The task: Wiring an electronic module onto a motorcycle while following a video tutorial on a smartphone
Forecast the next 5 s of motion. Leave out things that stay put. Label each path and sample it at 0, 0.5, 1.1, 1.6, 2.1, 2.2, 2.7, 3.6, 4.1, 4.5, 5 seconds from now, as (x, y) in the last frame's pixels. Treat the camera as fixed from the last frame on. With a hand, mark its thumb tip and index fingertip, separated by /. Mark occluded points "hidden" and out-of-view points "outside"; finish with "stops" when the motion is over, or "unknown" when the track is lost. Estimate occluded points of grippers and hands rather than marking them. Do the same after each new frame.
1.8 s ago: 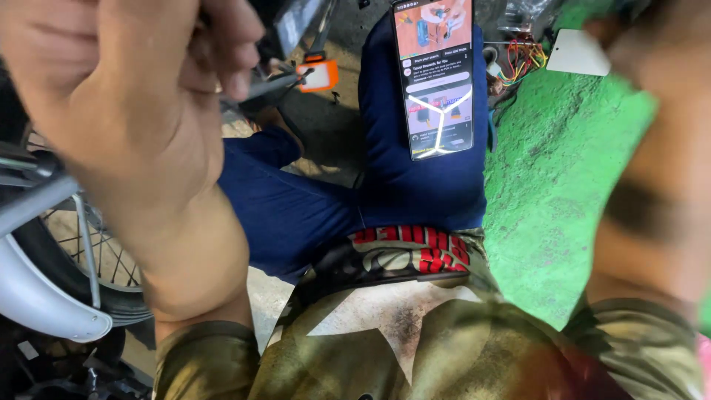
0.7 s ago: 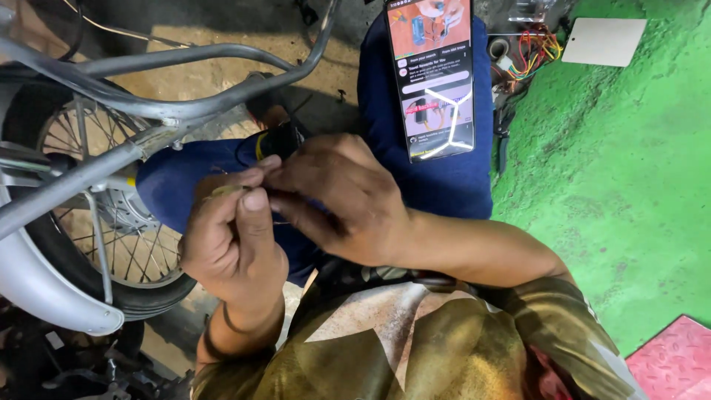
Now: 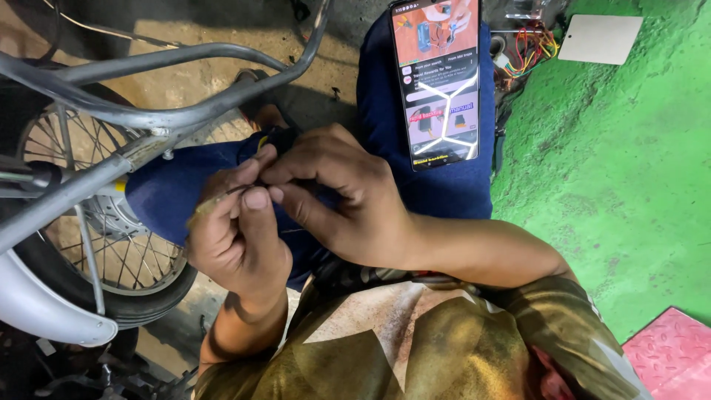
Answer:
black electronic module with wires, relay and orange switch: (276, 144) (265, 145) (275, 140) (273, 141) (277, 144) (276, 144) (278, 145) (293, 189) (300, 194) (294, 180) (285, 141)
left hand: (254, 193)/(250, 182) (233, 179)/(182, 150) (259, 172)/(260, 162) (263, 163)/(229, 158) (268, 163)/(259, 149) (270, 164)/(259, 151) (270, 170)/(262, 153) (271, 162)/(273, 149) (283, 169)/(279, 153) (283, 164)/(279, 159) (285, 169)/(279, 160)
right hand: (274, 193)/(271, 182) (289, 153)/(292, 138) (279, 163)/(276, 146) (281, 169)/(279, 156) (280, 168)/(274, 159) (284, 166)/(278, 156) (280, 168)/(276, 164) (283, 163)/(285, 163) (286, 170)/(293, 160) (289, 175)/(274, 146) (279, 173)/(271, 155)

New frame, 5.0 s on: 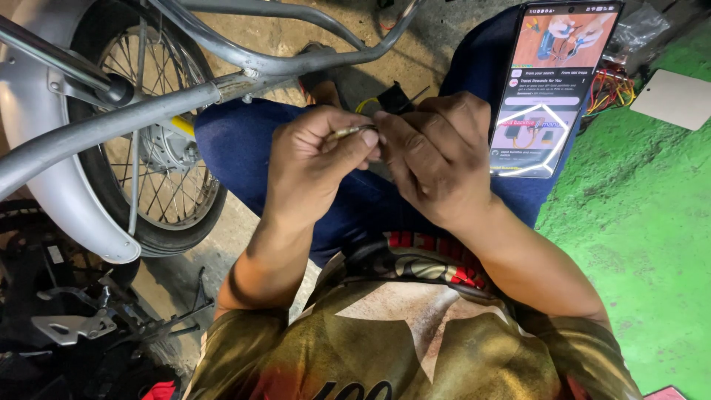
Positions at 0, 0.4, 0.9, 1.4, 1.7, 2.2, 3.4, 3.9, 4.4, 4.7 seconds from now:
black electronic module with wires, relay and orange switch: (389, 109) (377, 140) (389, 160) (388, 159) (388, 151) (390, 125) (387, 101) (397, 107) (400, 148) (394, 127)
left hand: (374, 138)/(370, 128) (368, 133)/(375, 126) (354, 123)/(372, 122) (379, 134)/(389, 123) (379, 140)/(377, 135) (372, 135)/(373, 146) (388, 128)/(388, 121) (387, 131)/(386, 126) (385, 137)/(391, 128) (392, 137)/(389, 130)
right hand: (381, 137)/(379, 117) (387, 133)/(386, 125) (390, 133)/(378, 142) (384, 140)/(381, 146) (385, 143)/(380, 143) (398, 140)/(389, 136) (395, 137)/(405, 129) (406, 134)/(405, 129) (411, 118)/(407, 121) (407, 123)/(405, 122)

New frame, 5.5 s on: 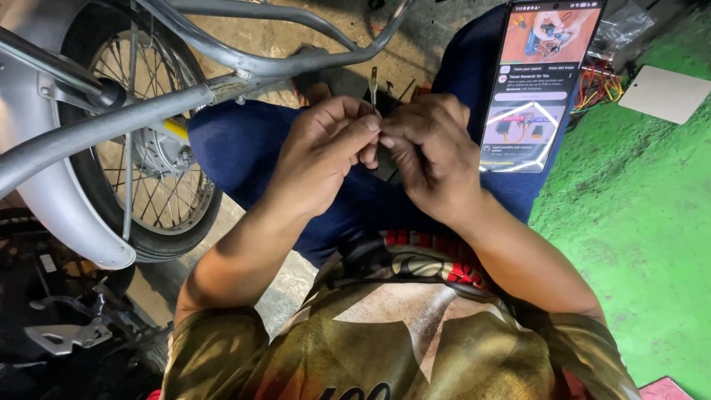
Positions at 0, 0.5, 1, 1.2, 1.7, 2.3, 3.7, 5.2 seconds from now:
black electronic module with wires, relay and orange switch: (383, 161) (386, 164) (386, 161) (385, 156) (390, 111) (399, 107) (389, 109) (389, 99)
left hand: (377, 118)/(381, 124) (382, 127)/(385, 118) (374, 121)/(385, 112) (370, 118)/(366, 103) (368, 124)/(367, 102) (372, 134)/(379, 120) (354, 139)/(353, 131) (356, 127)/(366, 125)
right hand: (381, 134)/(382, 127) (391, 124)/(388, 118) (391, 132)/(390, 130) (374, 156)/(380, 143) (383, 133)/(397, 127) (384, 127)/(392, 121) (381, 138)/(381, 128) (375, 139)/(375, 131)

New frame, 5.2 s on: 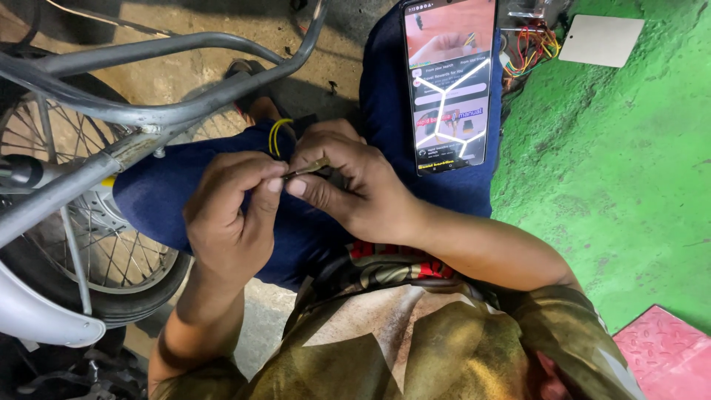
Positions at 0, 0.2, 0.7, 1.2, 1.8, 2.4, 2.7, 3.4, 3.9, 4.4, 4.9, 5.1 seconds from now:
black electronic module with wires, relay and orange switch: (298, 136) (293, 131) (269, 138) (289, 157) (303, 176) (300, 165) (298, 168) (289, 173) (282, 174) (276, 150) (278, 112) (279, 92)
left hand: (271, 172)/(282, 166) (263, 181)/(268, 172) (236, 209)/(240, 199) (236, 233)/(242, 220) (227, 221)/(232, 209) (219, 179)/(224, 161) (210, 130)/(267, 100) (186, 120)/(228, 68) (150, 117)/(196, 42) (72, 86)/(168, 5) (107, 10)/outside (92, 5)/outside
right hand: (292, 182)/(291, 173) (294, 189)/(291, 176) (317, 195)/(332, 99) (313, 188)/(302, 105) (314, 184)/(292, 117) (323, 171)/(294, 109) (319, 175)/(289, 112) (310, 175)/(282, 139) (311, 190)/(289, 167) (318, 226)/(294, 189) (319, 189)/(305, 187) (326, 176)/(314, 166)

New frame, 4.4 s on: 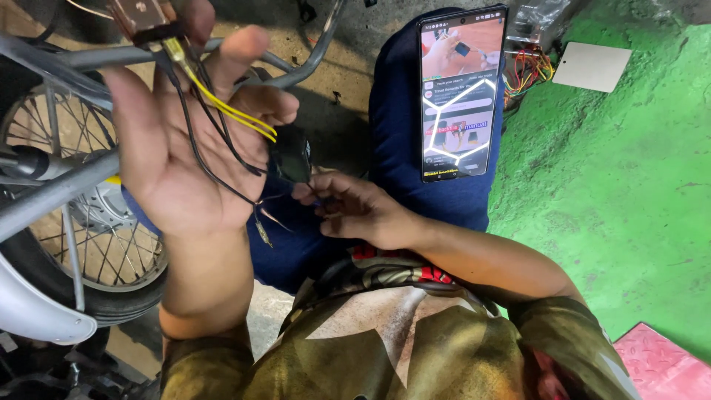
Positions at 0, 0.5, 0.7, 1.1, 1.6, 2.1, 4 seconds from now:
black electronic module with wires, relay and orange switch: (291, 153) (295, 118) (298, 99) (292, 98) (282, 84) (291, 72) (236, 55)
left hand: (113, 82)/(208, 13) (152, 15)/outside (141, 9)/outside (131, 8)/outside (142, 66)/(197, 58) (182, 88)/(209, 85) outside
right hand: (324, 229)/(303, 192) (326, 194)/(312, 191) (334, 181)/(321, 171) (337, 176)/(324, 152) (340, 180)/(330, 142) (331, 204)/(339, 124) (370, 152)/(343, 174)

